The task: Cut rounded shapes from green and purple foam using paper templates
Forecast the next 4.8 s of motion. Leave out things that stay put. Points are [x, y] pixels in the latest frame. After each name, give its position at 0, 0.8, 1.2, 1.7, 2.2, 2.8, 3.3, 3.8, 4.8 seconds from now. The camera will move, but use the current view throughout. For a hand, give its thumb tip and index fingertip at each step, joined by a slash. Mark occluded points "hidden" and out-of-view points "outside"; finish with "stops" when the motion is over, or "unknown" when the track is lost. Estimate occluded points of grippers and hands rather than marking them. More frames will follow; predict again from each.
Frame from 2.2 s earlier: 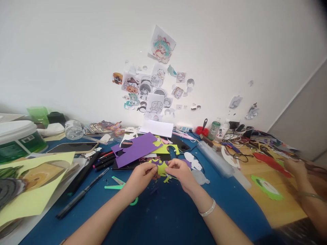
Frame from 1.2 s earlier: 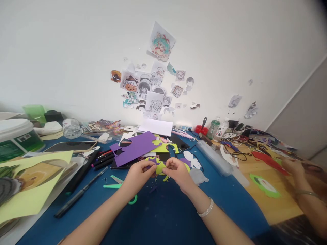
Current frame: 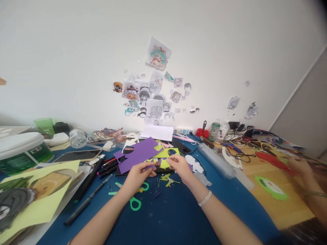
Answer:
small green foam cutout: [165, 164] [169, 162] [218, 181] [220, 188] stops
small purple foam cutout with green trim: [151, 164] [148, 165] [156, 171] [167, 180] [177, 196] [211, 172] hidden hidden [212, 175]
left hand: [155, 168]/[156, 164] [153, 166]/[151, 162] [159, 169]/[158, 168] [170, 179]/[168, 181] [180, 197]/[177, 184] [177, 190]/[178, 193] unknown
right hand: [166, 159]/[167, 160] [171, 158]/[171, 159] [218, 176]/[220, 181] [223, 183]/[223, 183] [181, 194]/[180, 196] [216, 169]/[213, 171] [199, 177]/[201, 172] [207, 179]/[200, 172] [162, 152]/[158, 152]

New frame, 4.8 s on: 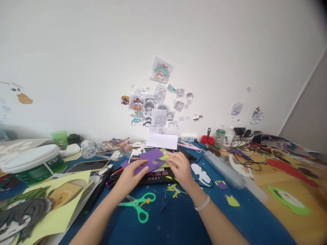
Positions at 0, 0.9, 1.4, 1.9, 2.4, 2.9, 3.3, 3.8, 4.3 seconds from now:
gray rounded paper template: hidden [153, 167] [154, 170] [155, 171] [154, 165] [158, 172] [146, 164] [148, 164] [147, 167]
large purple foam sheet: [148, 161] [146, 160] [146, 160] [146, 160] [146, 160] [146, 160] [139, 165] [146, 159] [146, 159]
left hand: [148, 167]/[149, 161] [156, 171]/[153, 170] [154, 175]/[154, 175] [155, 174]/[154, 174] [150, 169]/[146, 166] [153, 172]/[150, 167] [134, 164]/[137, 163] [143, 173]/[147, 166] [146, 187]/[149, 171]
right hand: [168, 160]/[165, 161] [159, 172]/[155, 170] [159, 173]/[157, 177] [161, 172]/[157, 176] [186, 158]/[185, 164] [167, 167]/[163, 167] [152, 160]/[151, 162] [151, 165]/[149, 158] [154, 169]/[150, 163]

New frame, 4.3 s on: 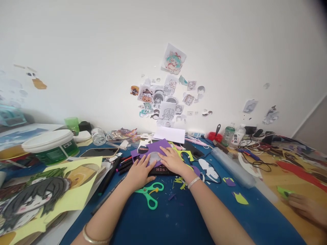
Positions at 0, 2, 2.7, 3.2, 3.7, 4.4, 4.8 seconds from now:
gray rounded paper template: [154, 158] hidden [124, 138] [135, 143] [141, 154] stops
large purple foam sheet: [154, 150] hidden [122, 133] [133, 138] [137, 149] stops
green scissors: [146, 192] [141, 193] [154, 176] [159, 172] [164, 170] stops
right hand: [161, 160]/[158, 154] [150, 204]/[149, 189] [159, 184]/[153, 176] [153, 188]/[152, 174] [157, 181]/[154, 170] [155, 185]/[154, 172] [156, 185]/[155, 174]

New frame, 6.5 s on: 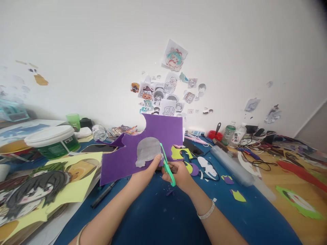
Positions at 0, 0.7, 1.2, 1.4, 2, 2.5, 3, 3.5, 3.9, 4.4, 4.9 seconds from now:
large purple foam sheet: [146, 146] [145, 146] [148, 143] [149, 143] [150, 144] [150, 143] [148, 148] [146, 149] [148, 149] [148, 148] [152, 147]
left hand: [159, 154]/[156, 153] [160, 154]/[159, 155] [160, 156]/[159, 158] [161, 157]/[160, 160] [161, 158]/[159, 160] [160, 155]/[159, 162] [159, 158]/[158, 155] [158, 157]/[159, 156] [160, 157]/[161, 155] [159, 157]/[160, 155] [160, 155]/[158, 157]
right hand: [160, 177]/[164, 176] [160, 177]/[165, 176] [162, 182]/[165, 173] [164, 182]/[165, 171] [162, 180]/[171, 167] [164, 178]/[170, 166] [164, 179]/[165, 158] [160, 179]/[166, 151] [162, 178]/[165, 153] [160, 179]/[165, 155] [165, 179]/[166, 151]

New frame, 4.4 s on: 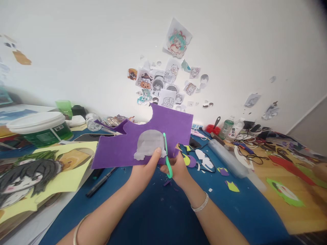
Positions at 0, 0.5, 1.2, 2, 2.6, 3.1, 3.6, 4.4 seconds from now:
gray rounded paper template: [149, 144] [151, 143] [153, 149] [154, 152] [154, 151] [151, 148] [153, 148] [140, 137]
large purple foam sheet: [146, 139] [150, 138] [149, 144] [149, 146] [150, 145] [149, 143] [151, 143] [138, 133]
left hand: [158, 148]/[159, 146] [158, 147]/[157, 148] [160, 153]/[154, 146] [162, 156]/[150, 145] [160, 154]/[152, 147] [158, 151]/[153, 145] [159, 151]/[155, 145] [147, 139]/[151, 139]
right hand: [159, 170]/[164, 146] [163, 170]/[164, 143] [154, 166]/[165, 140] [156, 165]/[168, 139] [158, 163]/[167, 142] [158, 163]/[167, 155] [159, 164]/[167, 158] [165, 174]/[160, 164]

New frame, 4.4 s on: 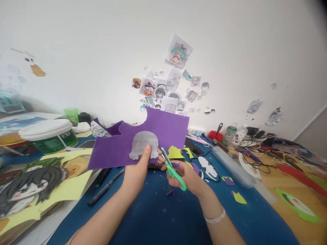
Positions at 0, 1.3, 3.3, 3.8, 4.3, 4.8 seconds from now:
gray rounded paper template: [144, 144] [157, 154] hidden [159, 154] stops
large purple foam sheet: [141, 140] [155, 148] hidden [158, 146] stops
green scissors: [172, 169] [174, 163] stops
left hand: [150, 146]/[154, 146] [160, 155]/[156, 151] unknown
right hand: [168, 183]/[163, 172] [166, 170]/[164, 167] [170, 172]/[169, 169] [169, 173]/[169, 166] [169, 173]/[167, 165] [168, 175]/[168, 166]

